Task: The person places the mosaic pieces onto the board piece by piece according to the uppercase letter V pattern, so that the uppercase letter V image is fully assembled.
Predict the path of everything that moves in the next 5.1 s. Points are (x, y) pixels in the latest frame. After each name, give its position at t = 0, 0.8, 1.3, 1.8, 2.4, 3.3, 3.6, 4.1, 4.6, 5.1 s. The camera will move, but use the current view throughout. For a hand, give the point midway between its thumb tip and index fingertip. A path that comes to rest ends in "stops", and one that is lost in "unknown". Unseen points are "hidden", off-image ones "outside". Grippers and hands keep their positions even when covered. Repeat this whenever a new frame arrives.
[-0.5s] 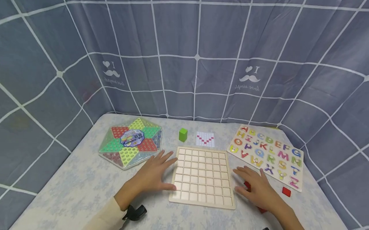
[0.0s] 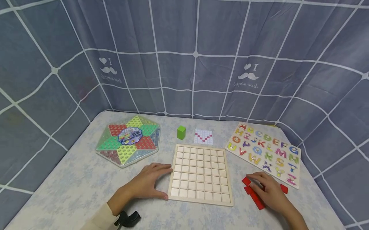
red square mosaic tile: (246, 181) (246, 181) (242, 168) (204, 147) (180, 160) stops
right hand: (246, 181) (245, 182) (240, 169) (203, 149) (178, 162) (177, 163) (178, 163) (187, 164) (245, 173) (264, 186)

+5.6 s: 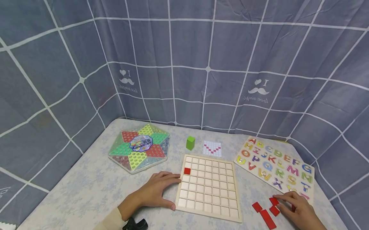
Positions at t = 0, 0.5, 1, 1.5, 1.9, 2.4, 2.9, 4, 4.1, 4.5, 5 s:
red square mosaic tile: (274, 201) (274, 199) (259, 184) (217, 169) (197, 174) (193, 179) stops
right hand: (274, 204) (273, 204) (258, 186) (216, 171) (198, 176) (193, 182) (194, 182) (198, 177) (204, 178) (251, 189) (294, 209)

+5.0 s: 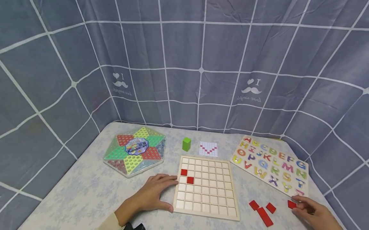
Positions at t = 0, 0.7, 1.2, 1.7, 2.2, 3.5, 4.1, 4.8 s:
red square mosaic tile: (292, 204) (291, 205) (291, 204) (291, 204) (290, 203) (202, 184) (199, 188) (199, 188)
right hand: (290, 205) (292, 208) (292, 207) (291, 207) (290, 206) (202, 186) (199, 192) (200, 193)

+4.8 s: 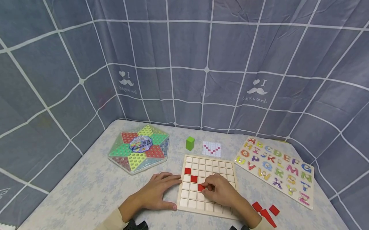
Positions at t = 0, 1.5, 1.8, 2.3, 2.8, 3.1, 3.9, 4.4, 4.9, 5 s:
red square mosaic tile: (274, 210) (274, 210) (274, 210) (273, 208) (272, 207) (270, 205) (227, 183) (209, 195) stops
right hand: (202, 192) (260, 197) (273, 208) (273, 210) (272, 210) (269, 207) (227, 185) (209, 197) (210, 200) (210, 200)

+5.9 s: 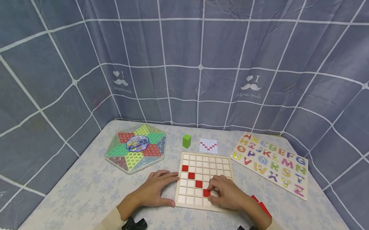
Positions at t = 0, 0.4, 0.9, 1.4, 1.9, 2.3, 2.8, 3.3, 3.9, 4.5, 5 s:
red square mosaic tile: (254, 199) (254, 199) (254, 199) (253, 198) (252, 198) (252, 198) (252, 197) (250, 191) (217, 183) (214, 186) (214, 186)
right hand: (206, 197) (218, 190) (252, 201) (251, 200) (252, 201) (251, 201) (252, 201) (249, 194) (216, 186) (215, 188) (215, 189)

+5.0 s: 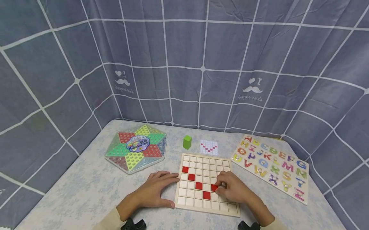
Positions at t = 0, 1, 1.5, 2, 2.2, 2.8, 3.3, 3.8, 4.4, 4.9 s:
red square mosaic tile: (262, 210) (262, 210) (262, 210) (264, 208) (263, 208) (263, 205) (260, 200) (240, 178) (221, 180) (221, 181)
right hand: (215, 191) (221, 187) (253, 201) (266, 210) (265, 210) (263, 209) (260, 202) (241, 181) (221, 182) (222, 184)

